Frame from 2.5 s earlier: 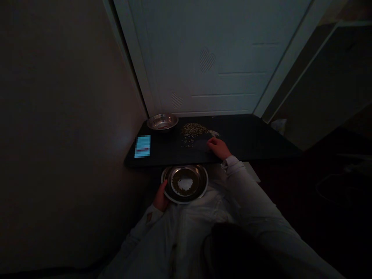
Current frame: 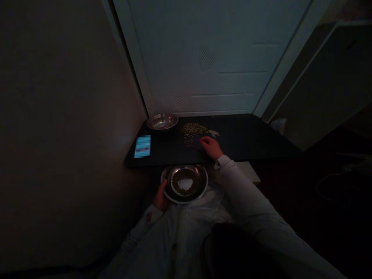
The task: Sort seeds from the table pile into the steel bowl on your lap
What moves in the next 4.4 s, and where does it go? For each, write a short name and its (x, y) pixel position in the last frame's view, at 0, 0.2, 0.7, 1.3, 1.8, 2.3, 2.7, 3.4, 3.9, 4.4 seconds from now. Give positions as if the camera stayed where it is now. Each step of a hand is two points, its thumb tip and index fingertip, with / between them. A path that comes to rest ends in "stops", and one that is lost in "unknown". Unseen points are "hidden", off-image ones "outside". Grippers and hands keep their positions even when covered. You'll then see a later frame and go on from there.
clear semicircular plastic scraper: (195, 143) (195, 143) (193, 144) (190, 145) (190, 145) (189, 146) (188, 148) (192, 148) stops
right hand: (201, 142)/(199, 143) (201, 142)/(199, 142) (200, 143)/(197, 144) (198, 145)/(195, 145) (198, 145)/(195, 145) (197, 146)/(194, 146) (195, 147)/(193, 147) (199, 146)/(197, 148) stops

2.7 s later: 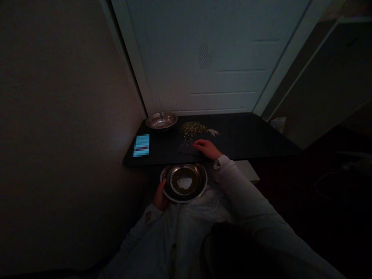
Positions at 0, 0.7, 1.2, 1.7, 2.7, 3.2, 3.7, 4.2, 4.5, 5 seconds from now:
clear semicircular plastic scraper: (187, 147) (191, 147) (193, 147) (192, 148) (195, 145) (189, 148) (181, 154) (182, 150) (201, 138) (197, 141)
right hand: (195, 146)/(193, 147) (198, 145)/(197, 147) (199, 144)/(198, 146) (199, 144)/(198, 146) (202, 142)/(200, 144) (196, 145)/(194, 146) (187, 151)/(185, 152) (189, 150)/(187, 151) (206, 136)/(204, 137) (204, 139)/(202, 141)

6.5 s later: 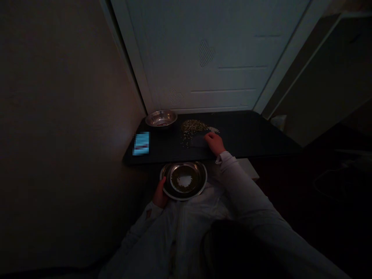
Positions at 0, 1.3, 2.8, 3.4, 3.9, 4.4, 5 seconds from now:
clear semicircular plastic scraper: (199, 141) (190, 152) (180, 152) (193, 139) (189, 143) (202, 141) (184, 144)
right hand: (206, 137)/(204, 140) (197, 149)/(195, 151) (184, 148)/(183, 150) (197, 138)/(197, 138) (193, 144)/(193, 145) (208, 140)/(207, 141) (190, 145)/(191, 146)

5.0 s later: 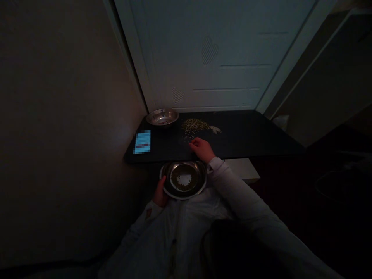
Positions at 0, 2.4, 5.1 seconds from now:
clear semicircular plastic scraper: (185, 143) (216, 143) (216, 143)

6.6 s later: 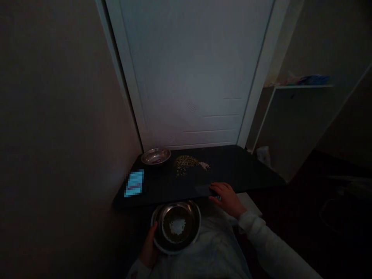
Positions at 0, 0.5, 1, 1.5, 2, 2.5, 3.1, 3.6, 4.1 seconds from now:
clear semicircular plastic scraper: (204, 190) (191, 169) (186, 171) (188, 174) (187, 180) (202, 189) (183, 198) (177, 185) (168, 193)
right hand: (211, 197)/(209, 188) (198, 169)/(194, 165) (192, 172)/(189, 170) (195, 172)/(193, 169) (196, 180)/(193, 177) (208, 188)/(206, 184) (191, 199)/(187, 196) (181, 184)/(180, 182) (174, 191)/(171, 187)

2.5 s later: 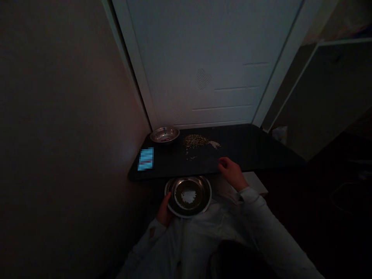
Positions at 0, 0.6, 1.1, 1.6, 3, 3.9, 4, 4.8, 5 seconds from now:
clear semicircular plastic scraper: (212, 165) (193, 173) (186, 161) (177, 168) (197, 155) (196, 157) (196, 158) (192, 159) (190, 161)
left hand: (171, 193)/(177, 189) (171, 192)/(177, 190) (166, 196)/(167, 190) (165, 196)/(167, 189) (168, 193)/(173, 190) stops
right hand: (219, 165)/(217, 161) (201, 174)/(197, 171) (191, 160)/(189, 158) (183, 166)/(180, 163) (204, 155)/(202, 152) (203, 156)/(201, 155) (203, 157)/(200, 155) (198, 159)/(196, 157) (197, 161)/(194, 160)

